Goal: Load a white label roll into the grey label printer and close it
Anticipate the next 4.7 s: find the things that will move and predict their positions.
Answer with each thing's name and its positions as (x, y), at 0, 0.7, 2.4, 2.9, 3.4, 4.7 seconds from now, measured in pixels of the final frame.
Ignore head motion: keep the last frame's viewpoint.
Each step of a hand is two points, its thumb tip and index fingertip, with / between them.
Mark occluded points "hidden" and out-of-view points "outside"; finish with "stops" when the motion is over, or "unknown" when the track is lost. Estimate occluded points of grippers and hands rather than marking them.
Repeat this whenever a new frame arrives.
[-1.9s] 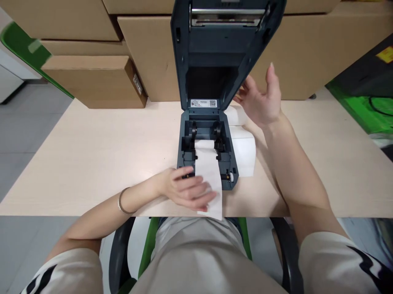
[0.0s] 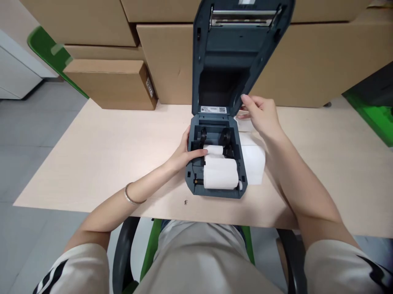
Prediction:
small white paper roll: (216, 157) (217, 147) hidden hidden hidden (284, 132)
large white label roll: (246, 125) (246, 125) (246, 125) (247, 123) (289, 135) (212, 144)
left hand: (208, 150)/(197, 121) (195, 149)/(197, 124) stops
right hand: (240, 93)/(236, 106) (211, 146)/(200, 153) unknown

